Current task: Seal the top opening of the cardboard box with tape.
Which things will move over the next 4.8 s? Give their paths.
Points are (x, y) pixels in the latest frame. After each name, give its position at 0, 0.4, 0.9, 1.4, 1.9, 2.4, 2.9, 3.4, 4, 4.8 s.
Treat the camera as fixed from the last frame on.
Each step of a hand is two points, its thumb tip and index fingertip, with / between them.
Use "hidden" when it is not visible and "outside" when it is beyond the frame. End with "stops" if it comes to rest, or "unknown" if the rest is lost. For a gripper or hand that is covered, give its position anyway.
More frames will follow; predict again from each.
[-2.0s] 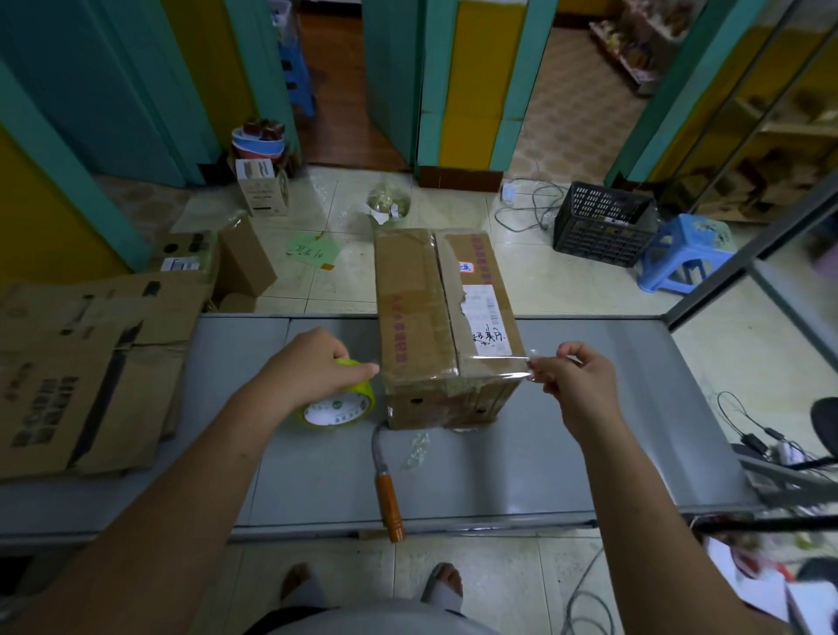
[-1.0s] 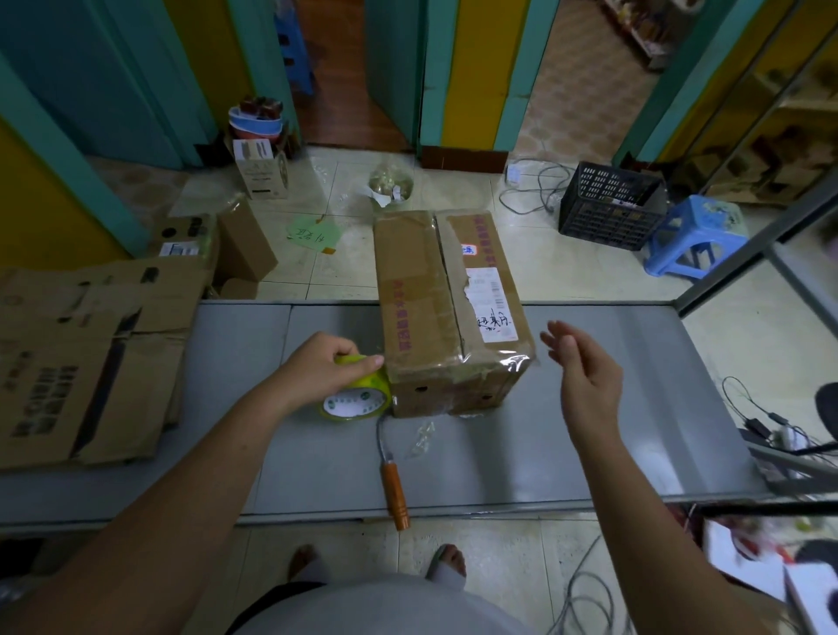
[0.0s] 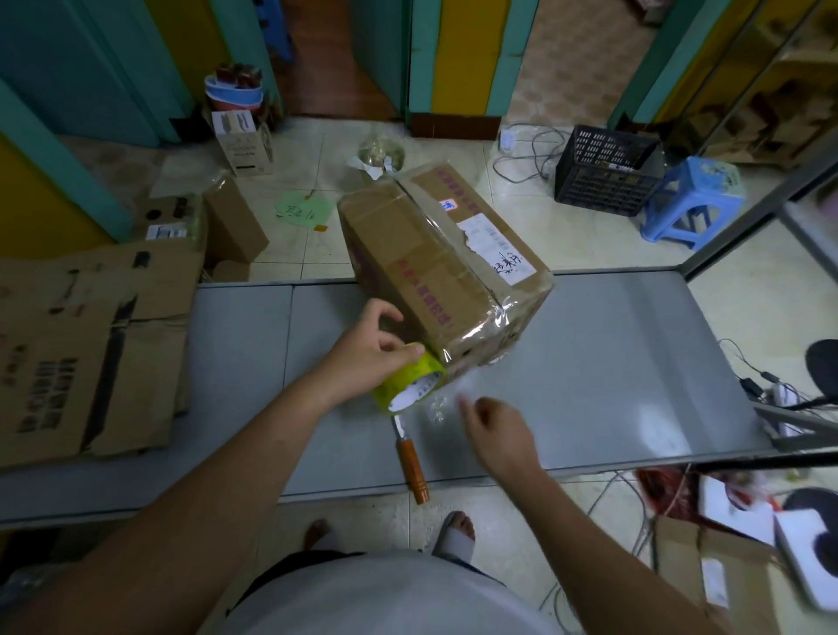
yellow-green tape roll: (410, 381) (401, 374) (401, 376) (403, 386) (409, 394) (407, 411) (390, 409) (380, 398) (358, 370) (325, 386)
curved knife with orange handle: (409, 456) (419, 454) (498, 437) (505, 301) (451, 276) (459, 273) (472, 383) (450, 388) (463, 429) (476, 432)
left hand: (421, 347)/(405, 322) (428, 344)/(437, 287) (421, 346)/(433, 285) (428, 348)/(430, 286) (428, 347)/(433, 286) (427, 347)/(416, 286) (419, 361)/(419, 282) (417, 360)/(419, 277) (382, 366)/(384, 293) (421, 323)/(424, 295)
right hand: (457, 395)/(476, 433) (416, 445)/(439, 457) (505, 456)/(502, 446) (508, 325)/(511, 314) (446, 287)/(454, 281) (455, 281)/(457, 281) (476, 394)/(466, 385) (458, 382)/(477, 409) (479, 413)/(483, 402) (436, 361)/(444, 313)

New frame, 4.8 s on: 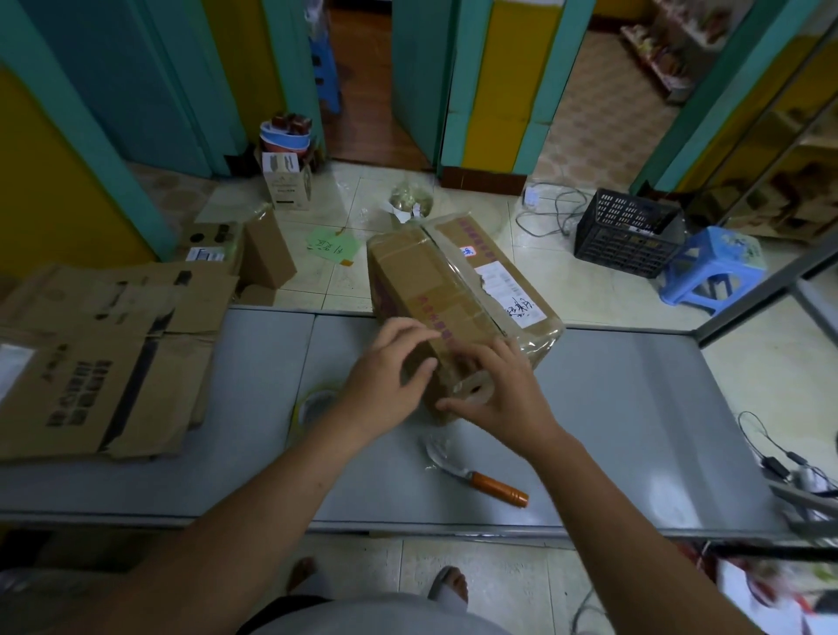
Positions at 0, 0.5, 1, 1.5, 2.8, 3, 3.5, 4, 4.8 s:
taped cardboard box with red print: (461, 308) (458, 307) (456, 306) (458, 306) (449, 297) (450, 297) (446, 292) (444, 289) (448, 296)
left hand: (432, 361)/(437, 335) (419, 356)/(436, 338) (410, 356)/(421, 335) (402, 358)/(393, 357) (377, 337)/(411, 300) (377, 343)/(408, 302) (386, 338)/(404, 308) (426, 337)/(423, 311) (403, 283)/(406, 272)
right hand: (442, 400)/(454, 355) (514, 350)/(507, 328) (512, 358)/(501, 331) (520, 359)/(528, 355) (512, 353)/(487, 319) (501, 364)/(486, 323) (475, 359)/(474, 328) (450, 344)/(467, 330) (502, 304)/(495, 298)

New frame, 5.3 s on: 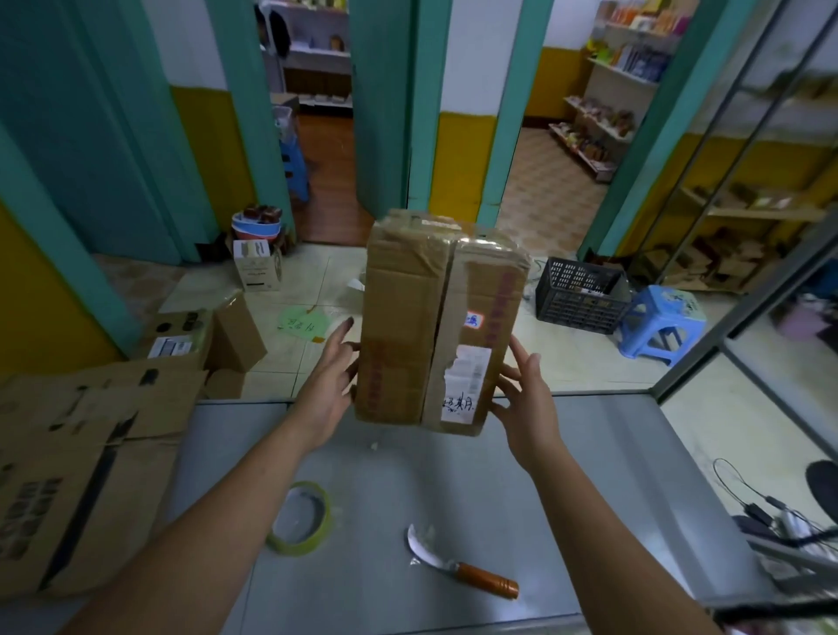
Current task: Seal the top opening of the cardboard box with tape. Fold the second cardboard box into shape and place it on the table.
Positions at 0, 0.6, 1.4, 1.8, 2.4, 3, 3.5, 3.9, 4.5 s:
taped cardboard box with red print: (436, 325) (456, 347) (471, 362) (506, 380) (677, 452) (716, 450) (691, 441) stops
cardboard box with black print and black stripe: (81, 478) (81, 478) (81, 478) (81, 478) (81, 478) (81, 478) (81, 478) (81, 478) outside
left hand: (354, 345)/(357, 322) (414, 396)/(386, 364) (406, 335)/(420, 356) (425, 338)/(444, 358) (650, 451)/(618, 416) (719, 498)/(658, 442) (518, 455)/(500, 410) (206, 457)/(178, 429) outside
right hand: (529, 351)/(506, 339) (544, 378)/(513, 387) (557, 364)/(519, 382) (600, 370)/(553, 381) (824, 505)/(778, 510) (813, 539)/(779, 527) (559, 497)/(581, 487) (268, 420)/(297, 393) (80, 488)/(142, 451)

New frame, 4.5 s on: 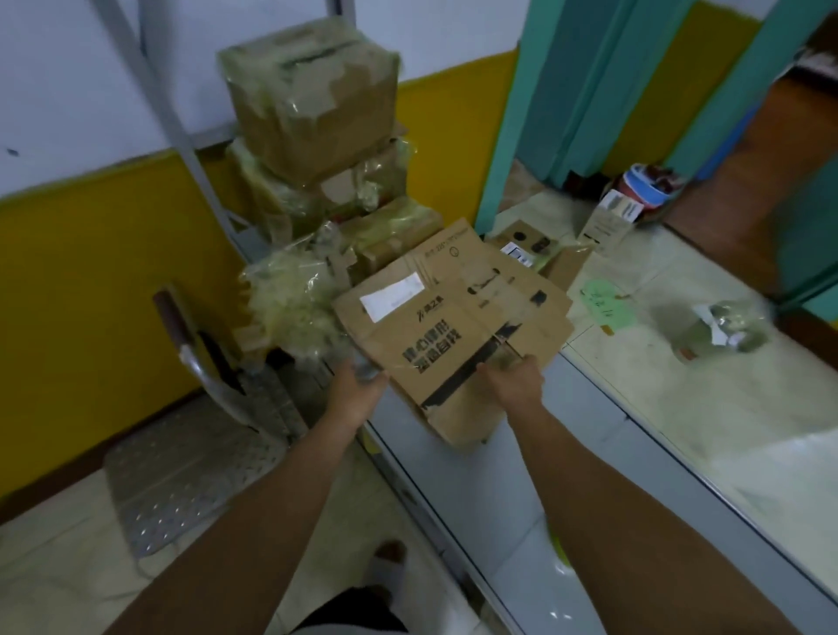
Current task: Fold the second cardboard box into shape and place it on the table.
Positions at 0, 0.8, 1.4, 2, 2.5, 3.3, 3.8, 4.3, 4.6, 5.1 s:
cardboard box with black print and black stripe: (452, 327) (486, 287) (730, 406) (680, 535) (634, 538) (611, 549) (667, 531) (751, 486) (742, 514) (740, 537)
left hand: (391, 368)/(376, 362) (450, 354)/(420, 315) (664, 382)/(680, 358) (767, 492)/(756, 456) (672, 478)/(720, 448) (719, 585)/(716, 569) (756, 503)/(765, 494) (834, 477)/(827, 419) outside outside
right hand: (478, 361)/(517, 363) (569, 368)/(567, 359) outside outside outside outside outside outside outside outside

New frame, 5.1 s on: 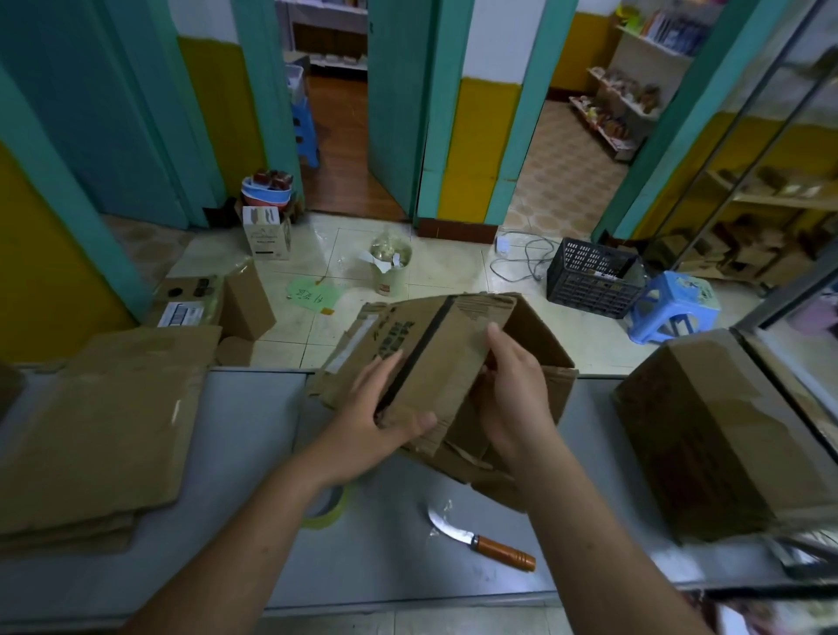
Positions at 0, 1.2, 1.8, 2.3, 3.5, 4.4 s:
cardboard box with black print and black stripe: (443, 380) (367, 359) (351, 370) (349, 373) (346, 370) (404, 348)
left hand: (439, 417)/(407, 344) (261, 401)/(288, 346) (305, 410)/(296, 388) (318, 412)/(296, 391) (337, 365)/(324, 342) (315, 378)/(330, 363)
right hand: (489, 328)/(465, 324) (447, 388)/(455, 338) (408, 395)/(410, 378) (399, 349)/(409, 301) (372, 372)/(367, 364) (451, 385)/(438, 382)

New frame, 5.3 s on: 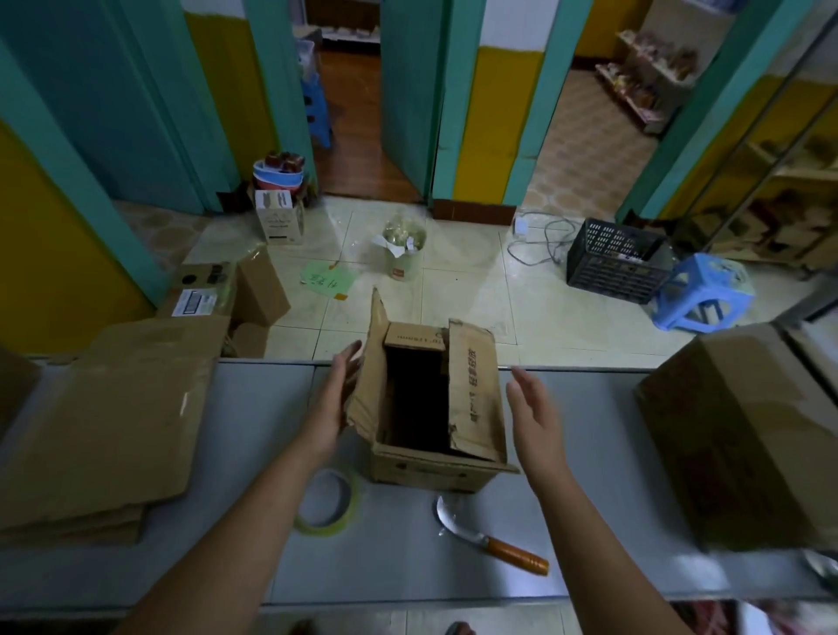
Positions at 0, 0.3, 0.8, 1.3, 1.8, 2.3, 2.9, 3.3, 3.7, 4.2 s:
left hand: (355, 359)/(370, 350) (364, 399)/(358, 331) (353, 400)/(354, 336) (359, 399)/(365, 335) (350, 398)/(347, 330) (369, 396)/(354, 325) (437, 442)/(422, 382) (439, 450)/(422, 390) (424, 431)/(422, 393) (334, 460)/(322, 412)
right hand: (512, 382)/(505, 370) (451, 486)/(443, 422) (436, 412)/(441, 347) (429, 403)/(430, 382) (455, 410)/(486, 417) (488, 422)/(522, 355) (442, 433)/(446, 395) (462, 432)/(450, 398) (459, 438)/(446, 407) (484, 435)/(484, 404)

